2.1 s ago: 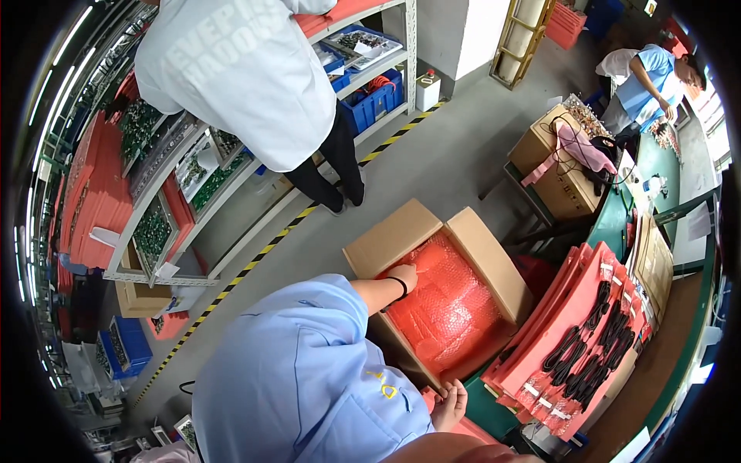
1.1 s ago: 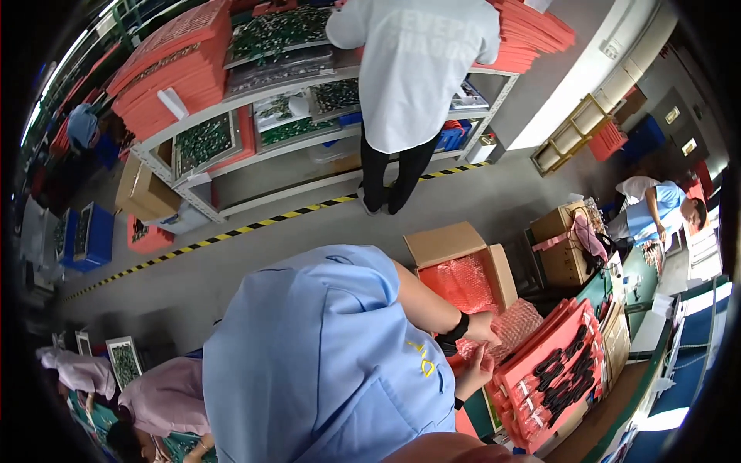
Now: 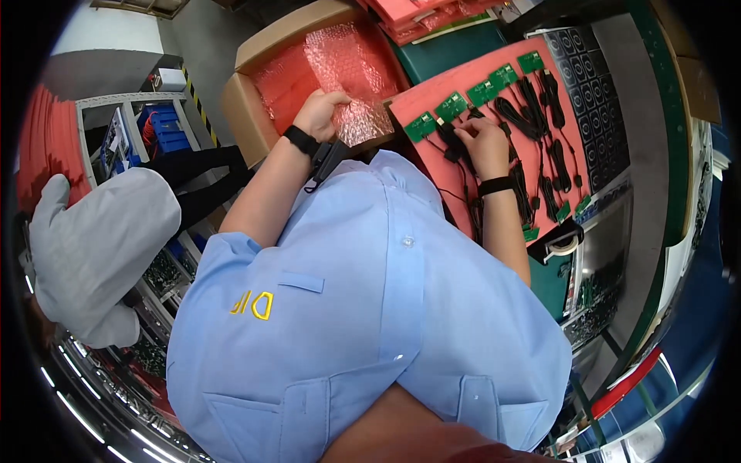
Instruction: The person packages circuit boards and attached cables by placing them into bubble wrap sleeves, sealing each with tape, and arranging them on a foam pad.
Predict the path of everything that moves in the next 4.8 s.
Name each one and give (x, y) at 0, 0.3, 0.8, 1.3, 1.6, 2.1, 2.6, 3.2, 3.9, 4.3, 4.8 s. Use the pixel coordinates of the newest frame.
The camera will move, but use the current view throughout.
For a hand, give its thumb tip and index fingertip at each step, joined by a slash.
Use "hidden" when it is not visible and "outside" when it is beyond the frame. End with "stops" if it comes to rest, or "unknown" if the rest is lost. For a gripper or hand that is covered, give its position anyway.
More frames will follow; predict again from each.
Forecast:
pink bubble wrap sleeve: (362, 118) (380, 99) (422, 136) (421, 142) (421, 143) (441, 132) (434, 139) (431, 124) (422, 115) (438, 128) (448, 136)
green circuit board with black cable: (421, 127) (422, 127) (427, 133) (425, 136) (424, 138) (440, 132) (435, 139) (430, 123) (419, 113) (439, 128) (449, 137)
strip of white tape: hidden hidden hidden hidden hidden hidden hidden hidden (535, 253) (535, 272) (445, 144)
left hand: (344, 101)/(349, 91) (375, 101)/(379, 88) (412, 140)/(434, 127) (430, 132)/(436, 133) (428, 131)/(431, 130) (440, 133)/(448, 131) (436, 125)/(445, 126) (436, 121)/(439, 119) (422, 112)/(425, 110) (436, 127)/(441, 121) (437, 146)/(446, 133)
right hand: (458, 131)/(464, 132) (437, 144)/(442, 138) (445, 151)/(447, 146) (441, 154)/(443, 149) (442, 157)/(444, 149) (435, 152)/(445, 133) (454, 150)/(453, 136) (552, 244)/(552, 241) (527, 257)/(524, 251) (527, 269)/(525, 267) (445, 147)/(473, 137)

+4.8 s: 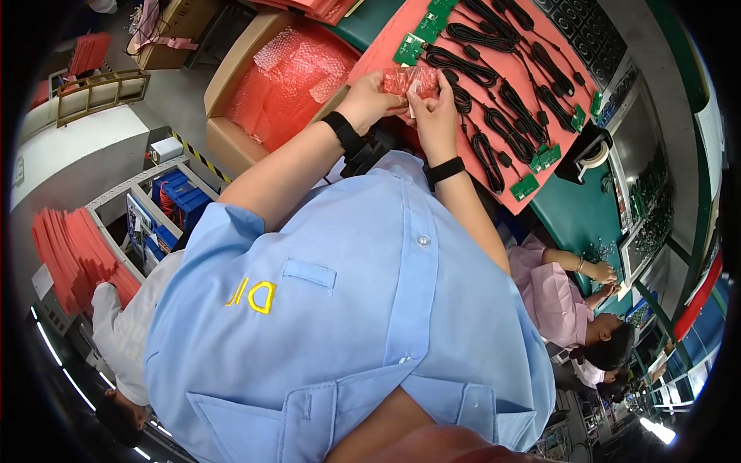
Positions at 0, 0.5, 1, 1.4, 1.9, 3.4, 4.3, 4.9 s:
pink bubble wrap sleeve: (411, 82) (410, 83) (403, 91) (401, 85) (385, 75) hidden hidden hidden
green circuit board with black cable: (411, 82) (410, 83) (403, 91) (401, 85) (385, 75) hidden hidden hidden
green circuit board with black cable: (409, 50) (409, 50) (409, 50) (409, 50) (409, 50) (407, 74) (407, 72) (410, 87)
strip of white tape: (412, 91) (408, 94) (405, 96) (398, 96) hidden hidden hidden hidden
left hand: (404, 97)/(409, 80) (411, 89)/(416, 82) (409, 79)/(411, 85) (409, 80)/(412, 88) (387, 70)/(370, 55) (403, 67)/(414, 61) (400, 71)/(408, 58) (410, 70)/(424, 71)
right hand: (410, 94)/(439, 72) (406, 100)/(441, 77) (415, 110)/(418, 79) (411, 101)/(402, 87) (431, 62)/(435, 58) (436, 83)/(436, 77) (420, 64)/(424, 55) (437, 87)/(428, 80)

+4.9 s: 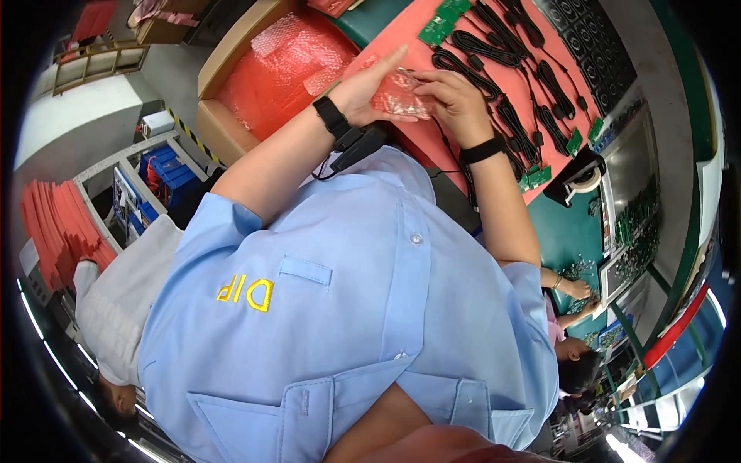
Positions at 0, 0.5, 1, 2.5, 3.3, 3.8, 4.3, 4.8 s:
pink bubble wrap sleeve: (401, 95) (381, 69) (379, 63) (406, 79) (415, 65) (397, 62) (402, 61) (407, 60)
green circuit board with black cable: (401, 95) (387, 70) (384, 65) (405, 79) (412, 64) (395, 60) (401, 60) (407, 60)
pink bubble wrap sleeve: hidden hidden hidden hidden hidden (282, 40) (367, 63) (363, 51)
strip of white tape: hidden hidden (568, 178) (408, 79) (426, 71) (400, 67) stops
left hand: (403, 76)/(418, 78) (387, 71)/(393, 64) (383, 64)/(389, 61) (398, 85)/(405, 77) (326, 47)/(320, 47) (283, 32)/(274, 35) (366, 65)/(368, 48) (360, 53)/(369, 45)
right hand: (429, 95)/(420, 87) (575, 195)/(571, 198) (573, 184)/(565, 182) (411, 99)/(411, 69) (422, 75)/(416, 50) (395, 65)/(398, 28) (381, 47)/(384, 38) (449, 45)/(452, 38)

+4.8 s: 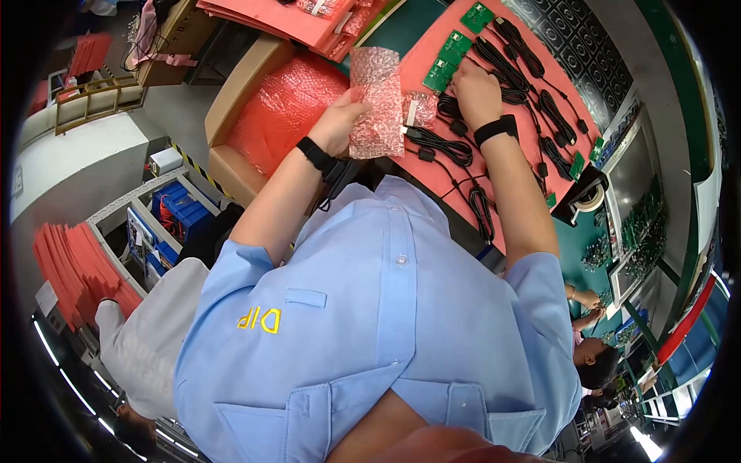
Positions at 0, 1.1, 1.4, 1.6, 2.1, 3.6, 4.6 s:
pink bubble wrap sleeve: (375, 102) (434, 106) (440, 105) (437, 128) (444, 122) (460, 97) (421, 79)
green circuit board with black cable: (439, 76) (436, 114) (437, 114) (441, 125) (446, 124) (461, 98) (421, 79)
left hand: (372, 105)/(380, 95) (435, 109)/(439, 101) (438, 121)/(448, 103) (434, 122)/(445, 112) (445, 108)/(448, 107) (453, 111)/(457, 88) (426, 84)/(426, 79)
right hand: (456, 86)/(459, 79) (452, 152)/(451, 137) (452, 114)/(458, 101) (453, 117)/(452, 104) (482, 143)/(473, 132) (465, 117)/(488, 94) (444, 90)/(441, 68)

